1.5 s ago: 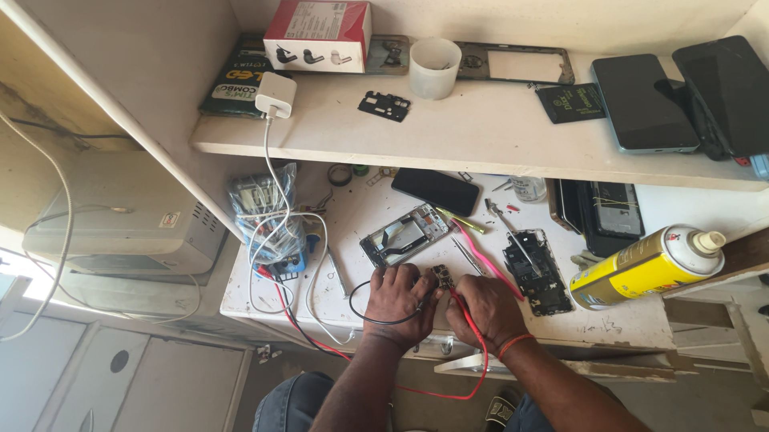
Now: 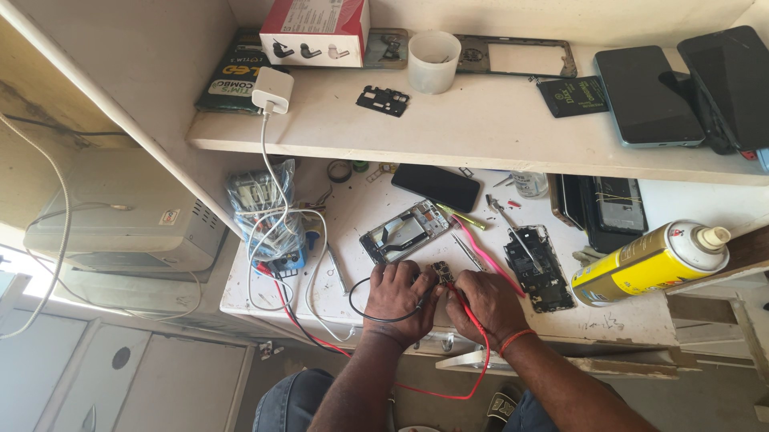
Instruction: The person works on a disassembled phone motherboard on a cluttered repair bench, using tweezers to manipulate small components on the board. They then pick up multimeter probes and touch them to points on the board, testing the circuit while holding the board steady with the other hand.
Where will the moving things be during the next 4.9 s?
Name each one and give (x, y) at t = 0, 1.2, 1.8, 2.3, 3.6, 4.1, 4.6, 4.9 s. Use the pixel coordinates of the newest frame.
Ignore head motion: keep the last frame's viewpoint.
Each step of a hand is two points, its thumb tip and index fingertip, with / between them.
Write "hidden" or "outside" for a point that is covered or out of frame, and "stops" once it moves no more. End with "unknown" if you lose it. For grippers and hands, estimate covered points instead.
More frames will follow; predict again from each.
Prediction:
black multimeter probe: (424, 296) (425, 296) (424, 296) (427, 297) (424, 271) stops
left hand: (441, 291)/(431, 272) (441, 289)/(431, 270) (439, 290)/(430, 270) (441, 298)/(434, 272) (272, 232)/(262, 242) stops
right hand: (451, 295)/(463, 293) (451, 294)/(463, 291) (450, 295)/(459, 290) (452, 299)/(445, 277) (447, 290)/(452, 283) stops

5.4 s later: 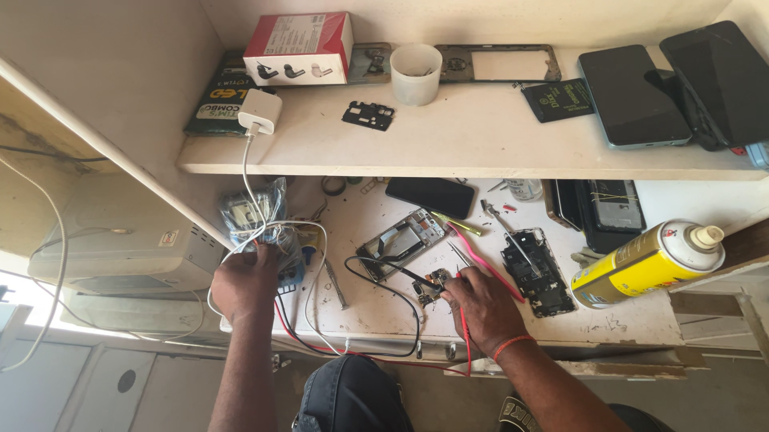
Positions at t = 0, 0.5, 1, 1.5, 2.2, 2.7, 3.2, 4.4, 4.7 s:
black multimeter probe: (421, 280) (419, 280) (403, 286) (410, 293) (423, 288) stops
left hand: (267, 244)/(258, 260) (399, 300)/(390, 295) (425, 280)/(418, 273) (424, 292)/(426, 279) (433, 291)/(433, 278) (433, 290)/(435, 277) (436, 291)/(436, 277) (442, 292)/(439, 281) (445, 290)/(439, 279)
right hand: (444, 297)/(448, 289) (447, 299)/(449, 288) (454, 302)/(450, 283) (451, 300)/(452, 270) (461, 295)/(464, 281) (455, 296)/(458, 287) (459, 298)/(465, 294) stops

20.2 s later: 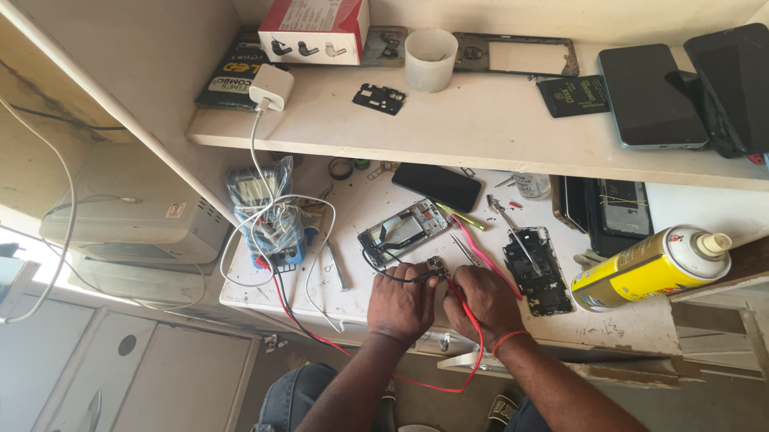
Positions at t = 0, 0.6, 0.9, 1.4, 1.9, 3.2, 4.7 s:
red multimeter probe: (463, 301) (464, 296) (467, 298) (470, 296) (467, 297) (471, 293) (473, 288)
right hand: (454, 293)/(461, 290) (455, 290)/(463, 285) (458, 290)/(460, 275) (463, 291)/(465, 275) (460, 288)/(464, 273) (464, 288)/(465, 273) (462, 280)/(464, 266)

